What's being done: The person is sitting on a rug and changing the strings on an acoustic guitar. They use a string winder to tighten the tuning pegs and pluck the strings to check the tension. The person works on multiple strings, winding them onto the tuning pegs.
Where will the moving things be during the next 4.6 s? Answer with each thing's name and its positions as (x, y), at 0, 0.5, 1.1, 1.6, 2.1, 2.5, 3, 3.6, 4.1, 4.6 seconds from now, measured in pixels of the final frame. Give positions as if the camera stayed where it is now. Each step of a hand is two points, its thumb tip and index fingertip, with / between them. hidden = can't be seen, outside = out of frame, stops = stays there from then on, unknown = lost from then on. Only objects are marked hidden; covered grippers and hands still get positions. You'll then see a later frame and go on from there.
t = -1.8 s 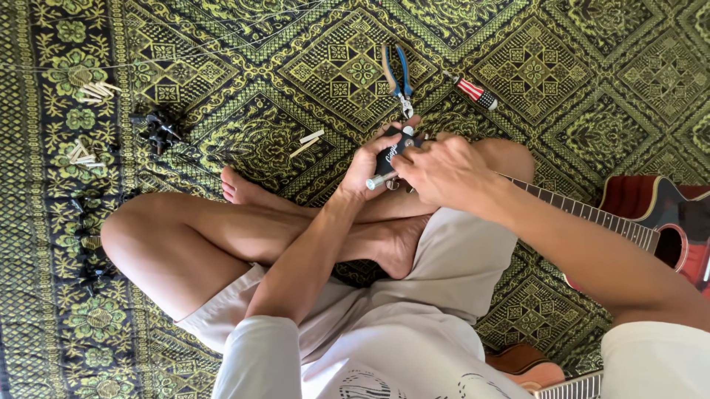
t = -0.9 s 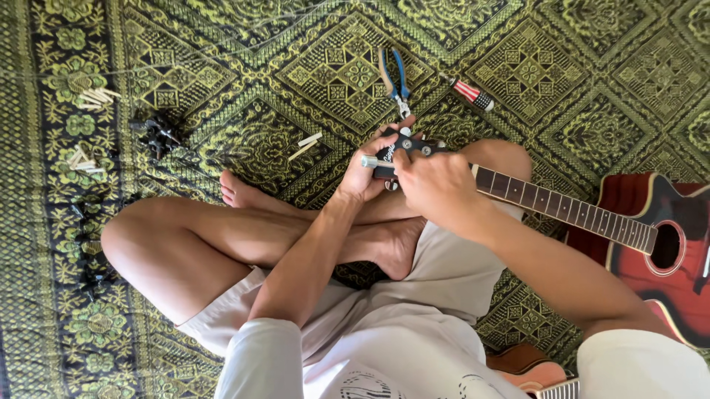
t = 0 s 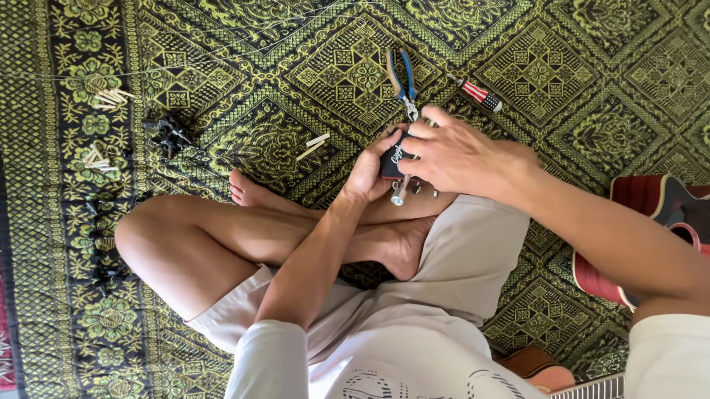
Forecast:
red acoustic guitar: (655, 216) (656, 216) (650, 224) (643, 227) (647, 229) (642, 235) stops
right hand: (426, 164)/(410, 165) (421, 166)/(408, 161) (413, 168)/(408, 162) (418, 163)/(402, 157) (431, 160)/(414, 165) (427, 164)/(408, 170) (422, 166)/(399, 163) (416, 169)/(404, 165) (412, 173)/(420, 164) (442, 163)/(418, 165)

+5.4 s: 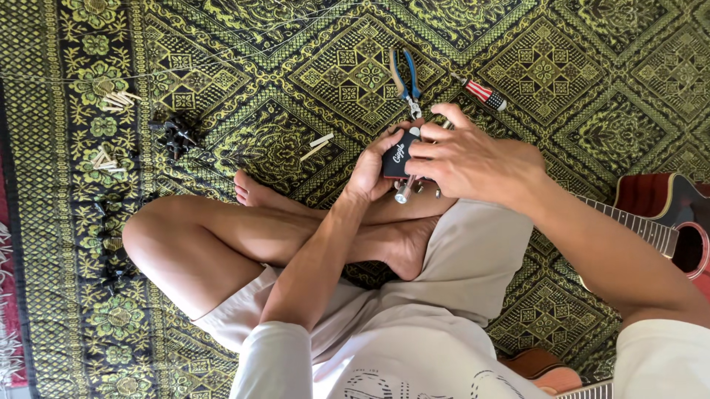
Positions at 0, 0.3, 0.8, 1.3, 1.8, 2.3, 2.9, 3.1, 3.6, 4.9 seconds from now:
red acoustic guitar: (650, 232) (651, 228) (656, 224) (653, 263) (647, 271) (648, 263) (657, 212) (655, 219) (647, 236) (654, 232)
metal T-shaped socket wrench: (422, 161) (421, 165) (422, 164) (400, 166) (420, 173) stops
right hand: (443, 164)/(416, 173) (439, 165)/(409, 179) (428, 174)/(405, 168) (408, 171)/(392, 162) (437, 176)/(419, 174) (425, 169)/(415, 170) (385, 179)/(406, 175) (383, 176)/(405, 174) (384, 169)/(404, 172) (410, 171)/(400, 159)

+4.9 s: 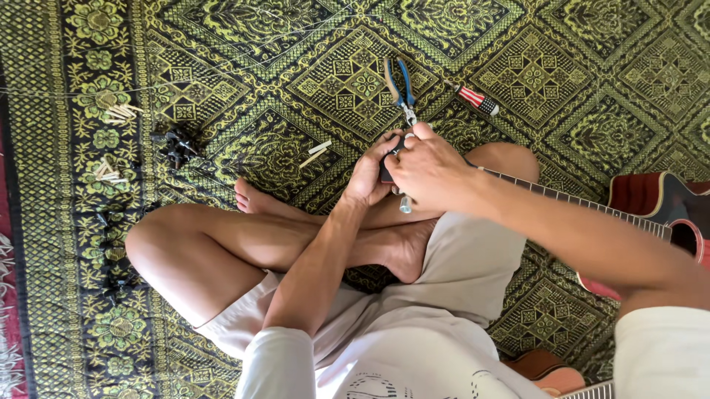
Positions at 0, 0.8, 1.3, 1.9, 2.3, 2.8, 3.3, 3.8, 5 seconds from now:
red acoustic guitar: (646, 226) (643, 259) (640, 274) (647, 220) (644, 230) stops
right hand: (406, 173)/(397, 162) (425, 174)/(405, 174) (415, 171)/(405, 175) (411, 170)/(405, 175) (417, 165)/(403, 172) (403, 170)/(401, 171) (405, 168)/(396, 166) (406, 166)/(390, 157) (410, 169)/(407, 172)

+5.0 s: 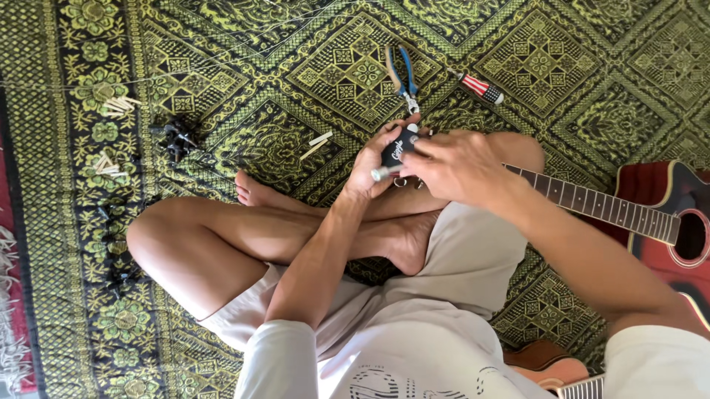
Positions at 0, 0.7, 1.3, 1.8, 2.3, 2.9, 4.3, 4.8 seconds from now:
red acoustic guitar: (650, 223) (650, 225) (645, 222) (650, 217) (656, 199) (654, 198) (651, 209) (647, 204)
metal T-shaped socket wrench: (410, 164) (413, 166) (419, 160) (420, 165) (410, 159) (414, 160) (424, 151) (414, 160)
right hand: (412, 159)/(409, 162) (423, 159)/(409, 160) (425, 158)/(419, 156) (426, 167)/(416, 163) (412, 160)/(401, 162) (405, 161)/(407, 160) (441, 152)/(430, 150) (430, 163)/(420, 166)

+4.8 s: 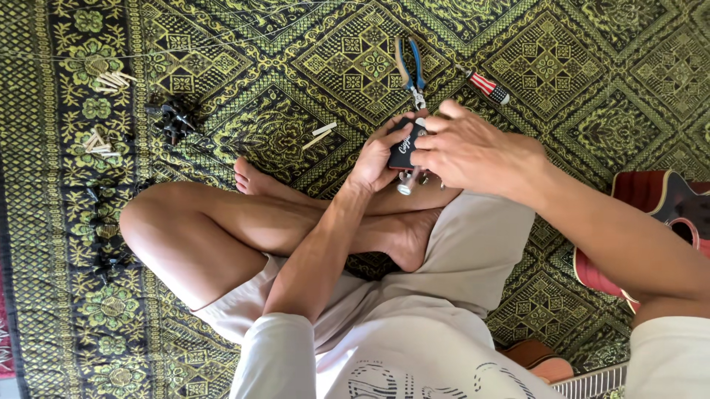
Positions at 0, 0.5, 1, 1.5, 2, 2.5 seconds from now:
red acoustic guitar: (651, 212) (649, 223) (651, 228) (661, 227) (674, 223) (660, 219)
metal T-shaped socket wrench: (422, 156) (421, 159) (435, 153) (626, 188) (562, 246) (563, 226)
left hand: (416, 122)/(419, 111) (412, 123)/(416, 113) (417, 124)/(421, 112) (415, 159)/(418, 115) (421, 139)/(418, 118) (397, 170)/(402, 142)
right hand: (438, 160)/(427, 163) (433, 164)/(423, 160) (445, 159)/(425, 155) (628, 159)/(629, 126) (591, 227)/(564, 217) (582, 207)/(570, 209)

